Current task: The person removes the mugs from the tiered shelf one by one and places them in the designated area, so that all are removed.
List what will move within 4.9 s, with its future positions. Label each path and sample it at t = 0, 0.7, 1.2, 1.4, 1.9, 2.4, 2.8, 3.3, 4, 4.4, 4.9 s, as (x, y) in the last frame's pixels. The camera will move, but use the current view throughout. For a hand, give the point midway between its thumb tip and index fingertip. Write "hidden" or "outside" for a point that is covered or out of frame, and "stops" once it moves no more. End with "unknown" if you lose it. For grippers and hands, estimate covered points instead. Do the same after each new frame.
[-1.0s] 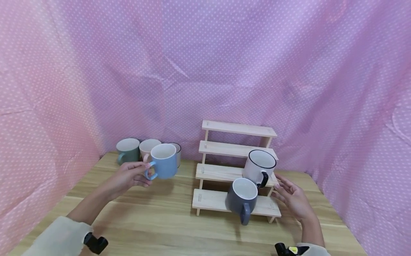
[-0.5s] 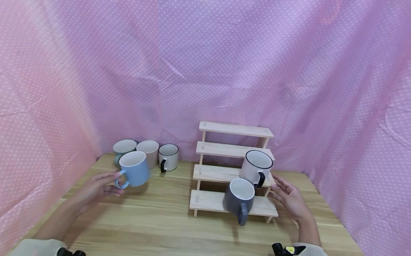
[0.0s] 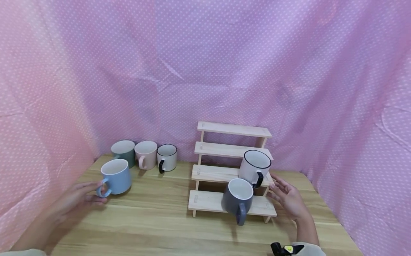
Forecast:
light blue mug: (116, 176) (104, 179) stops
left hand: (98, 189) (84, 195) (86, 193) (88, 193) (87, 193) (85, 181) (99, 160) (139, 151) (197, 162) (220, 170) (242, 172)

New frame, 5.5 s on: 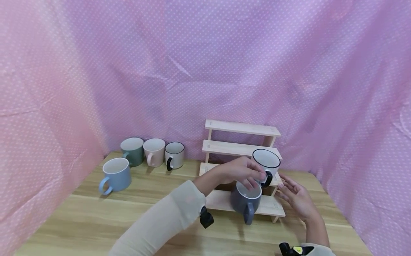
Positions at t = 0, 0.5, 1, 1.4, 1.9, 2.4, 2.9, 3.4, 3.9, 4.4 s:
large white mug with black rim and handle: (265, 165) (265, 164) (265, 165) (268, 165) (264, 163) (253, 151) (220, 146) (182, 145) (158, 156) (148, 173)
left hand: (265, 179) (273, 186) (277, 181) (279, 178) (274, 170) (254, 162) (212, 157) (170, 158) (146, 170) (134, 187)

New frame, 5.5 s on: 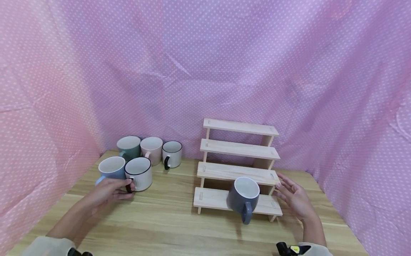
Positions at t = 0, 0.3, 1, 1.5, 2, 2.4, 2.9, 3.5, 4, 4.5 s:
left hand: (128, 186) (128, 187) (146, 172) (192, 186) (225, 213) (239, 226) (246, 227) (240, 216) (230, 209) (220, 204)

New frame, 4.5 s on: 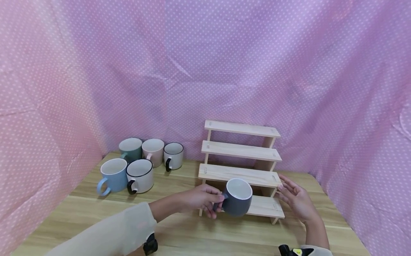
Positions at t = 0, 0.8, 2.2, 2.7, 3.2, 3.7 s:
dark gray mug: (237, 197) (224, 188) (170, 177) (169, 183) (165, 181) (164, 179)
left hand: (222, 206) (204, 197) (150, 194) (155, 198) (155, 196) (157, 192)

